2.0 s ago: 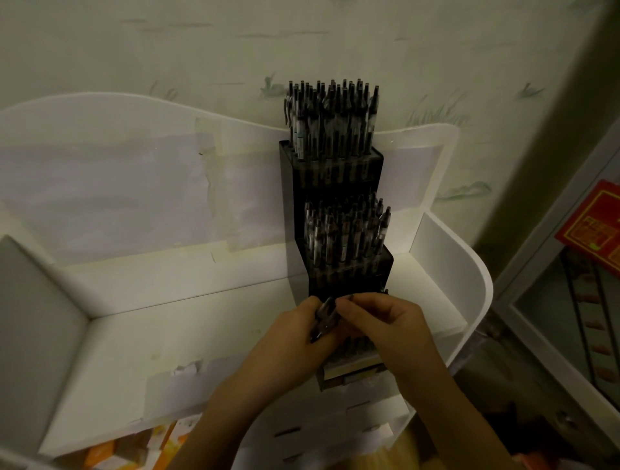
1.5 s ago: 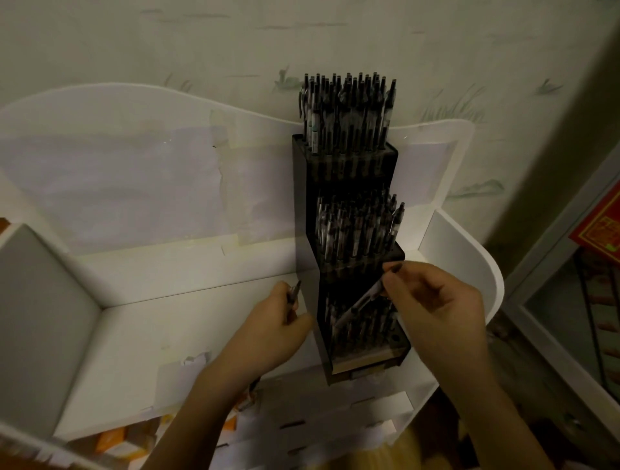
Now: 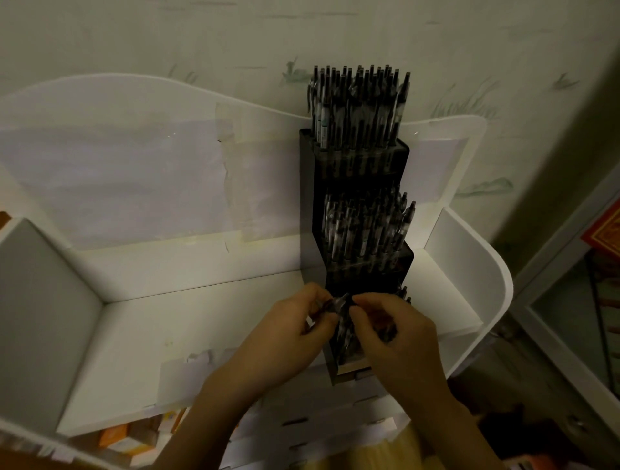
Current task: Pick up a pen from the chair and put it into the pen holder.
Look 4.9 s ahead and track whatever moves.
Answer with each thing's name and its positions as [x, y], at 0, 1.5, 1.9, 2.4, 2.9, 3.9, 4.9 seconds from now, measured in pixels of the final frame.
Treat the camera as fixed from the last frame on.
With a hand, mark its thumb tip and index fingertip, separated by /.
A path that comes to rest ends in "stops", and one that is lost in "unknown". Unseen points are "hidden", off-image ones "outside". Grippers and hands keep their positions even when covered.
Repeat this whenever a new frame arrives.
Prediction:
black gel pen: [330, 307] [360, 330] hidden hidden hidden hidden hidden
left hand: [337, 312]/[340, 308] [336, 322]/[330, 285] [342, 328]/[337, 291] [288, 375]/[271, 323] outside outside outside
right hand: [353, 311]/[353, 298] [357, 336]/[359, 320] [365, 333]/[370, 310] [300, 372]/[300, 307] outside outside outside

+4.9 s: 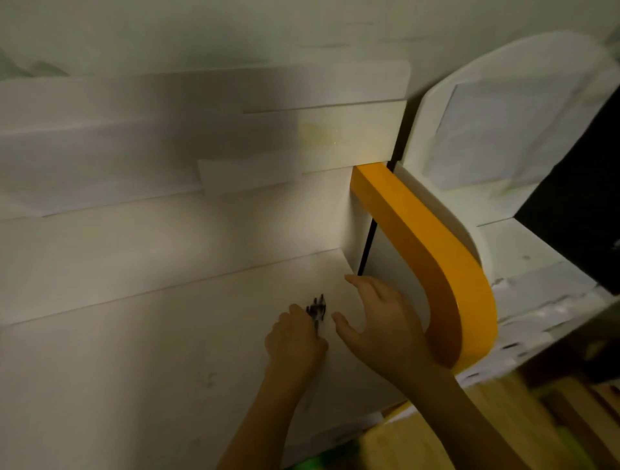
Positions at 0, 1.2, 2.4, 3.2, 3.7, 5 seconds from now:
bunch of black pens: [316, 312] [383, 197] outside outside outside outside
left hand: [316, 334]/[299, 318] [389, 212]/[381, 220] outside outside outside outside
right hand: [335, 313]/[349, 275] [451, 270]/[484, 201] outside outside outside outside

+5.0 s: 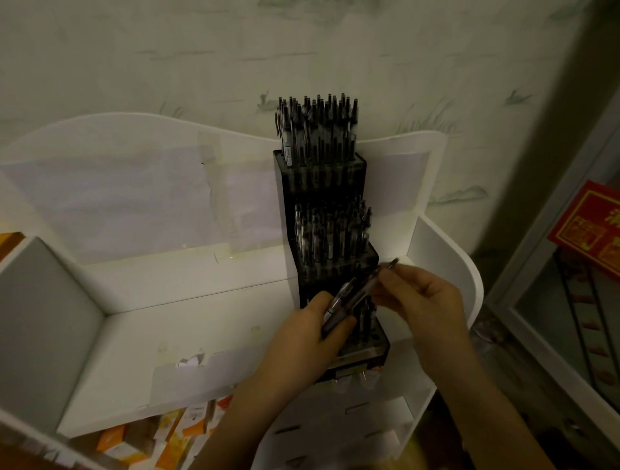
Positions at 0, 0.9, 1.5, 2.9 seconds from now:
bunch of black pens: [336, 304] [317, 293] [326, 293] hidden
black gel pen: [366, 289] [364, 307] hidden hidden
left hand: [350, 316]/[344, 315] [320, 299]/[322, 308] [332, 300]/[331, 308] [347, 297]/[342, 259]
right hand: [386, 274]/[378, 268] [365, 308]/[366, 295] [357, 317]/[357, 299] [367, 309]/[367, 302]

